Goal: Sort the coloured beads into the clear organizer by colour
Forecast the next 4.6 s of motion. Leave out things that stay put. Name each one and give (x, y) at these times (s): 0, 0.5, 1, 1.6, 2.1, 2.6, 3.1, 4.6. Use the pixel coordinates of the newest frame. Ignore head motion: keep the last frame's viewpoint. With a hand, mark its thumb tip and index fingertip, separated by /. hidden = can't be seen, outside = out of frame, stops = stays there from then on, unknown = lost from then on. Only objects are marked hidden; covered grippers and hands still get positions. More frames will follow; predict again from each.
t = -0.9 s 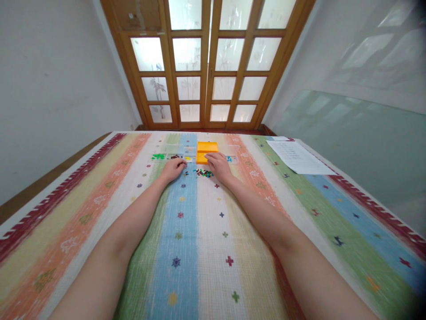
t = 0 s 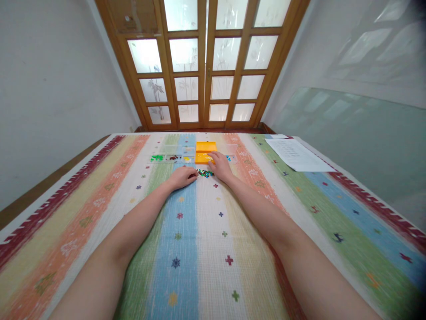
green bead: (197, 175) (180, 161) (157, 159) hidden hidden hidden hidden hidden
brown bead: hidden hidden hidden hidden hidden (184, 172) (182, 169) (174, 158)
left hand: (197, 178)/(197, 179) (182, 162)/(183, 162) (154, 158)/(153, 151) (186, 172)/(188, 171) (184, 174)/(188, 174) (181, 172)/(185, 171) (182, 171)/(184, 171) (171, 160)/(175, 158)
right hand: (210, 162)/(207, 155) (210, 162)/(206, 155) (209, 163)/(206, 156) (206, 165)/(204, 160) (205, 166)/(202, 161) (203, 167)/(201, 163) (194, 180)/(188, 174) (192, 178)/(185, 173)

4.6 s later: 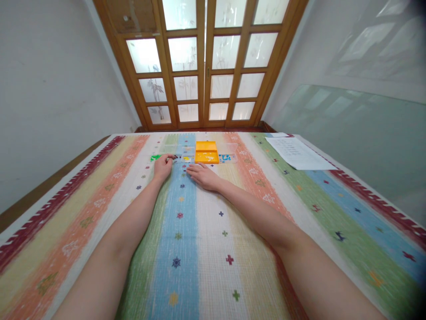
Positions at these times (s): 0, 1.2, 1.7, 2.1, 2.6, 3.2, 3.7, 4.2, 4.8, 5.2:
brown bead: hidden (188, 170) (185, 168) (182, 164) (171, 157) hidden hidden hidden hidden hidden
left hand: (171, 160)/(175, 158) (186, 171)/(189, 171) (184, 170)/(186, 170) (182, 166)/(184, 166) (170, 156)/(171, 155) (185, 166)/(188, 166) (184, 166)/(187, 167) (190, 171)/(194, 171) (195, 176)/(201, 173) (191, 171)/(195, 171)
right hand: (192, 178)/(185, 173) (225, 149)/(220, 152) (221, 151)/(218, 155) (219, 153)/(216, 154) (215, 156)/(212, 156) (205, 163)/(202, 163) (195, 176)/(190, 174) (214, 154)/(210, 153) (222, 153)/(218, 154) (202, 167)/(199, 168)

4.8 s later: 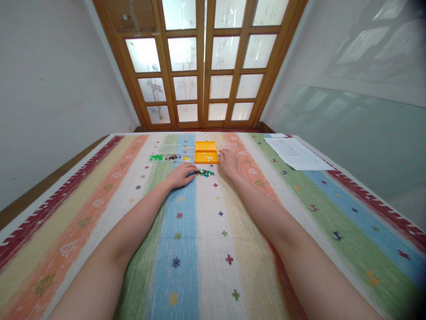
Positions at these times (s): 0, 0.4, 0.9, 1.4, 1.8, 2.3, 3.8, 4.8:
brown bead: hidden hidden hidden hidden hidden hidden (196, 172) (173, 157)
left hand: (194, 176)/(201, 173) (190, 172)/(195, 171) (189, 171)/(193, 171) (190, 171)/(194, 172) (192, 173)/(197, 172) (194, 177)/(201, 174) (196, 174)/(197, 175) (170, 159)/(173, 156)
right hand: (222, 153)/(218, 154) (202, 167)/(198, 168) (197, 172)/(194, 173) (205, 161)/(201, 158) (201, 166)/(199, 167) (199, 169)/(198, 171) (204, 164)/(202, 163) (198, 175)/(198, 177)

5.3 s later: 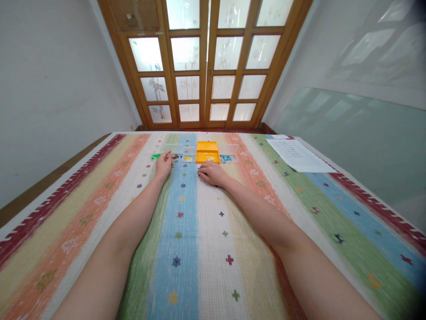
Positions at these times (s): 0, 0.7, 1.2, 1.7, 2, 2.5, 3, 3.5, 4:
left hand: (172, 157)/(172, 152) (177, 160)/(179, 157) (179, 161)/(182, 157) (180, 161)/(183, 157) (183, 163)/(186, 160) (193, 172)/(198, 171) (194, 173)/(199, 171) (194, 173)/(199, 171) (190, 168)/(193, 169)
right hand: (199, 174)/(199, 176) (200, 172)/(199, 176) (201, 172)/(202, 176) (199, 174)/(197, 176) (198, 173)/(197, 175) (209, 160)/(205, 158) (210, 160)/(206, 157) (212, 159)/(208, 154) (200, 172)/(195, 171)

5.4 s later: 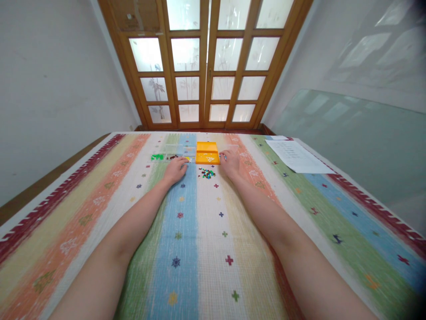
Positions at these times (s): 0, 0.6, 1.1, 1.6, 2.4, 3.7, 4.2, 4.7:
brown bead: hidden hidden hidden hidden hidden hidden (202, 173) (181, 159)
left hand: (186, 165)/(190, 163) (180, 163)/(183, 160) (190, 170)/(194, 170) (191, 171)/(195, 171) (198, 178)/(202, 178) (200, 180)/(207, 176) (200, 176)/(206, 173) (179, 161)/(185, 156)
right hand: (223, 155)/(219, 155) (206, 168)/(203, 169) (199, 176)/(201, 177) (200, 172)/(201, 172) (216, 158)/(214, 158) (213, 161)/(210, 161) (212, 161)/(210, 162) (208, 165)/(206, 166)

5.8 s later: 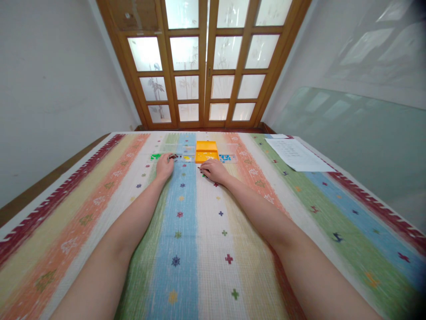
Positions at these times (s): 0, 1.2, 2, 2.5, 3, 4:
left hand: (171, 160)/(174, 155) (197, 175)/(203, 172) (196, 175)/(203, 174) (197, 176)/(203, 176) (195, 175)/(200, 175) (193, 171)/(194, 172)
right hand: (202, 170)/(200, 172) (215, 159)/(212, 159) (202, 170)/(200, 171) stops

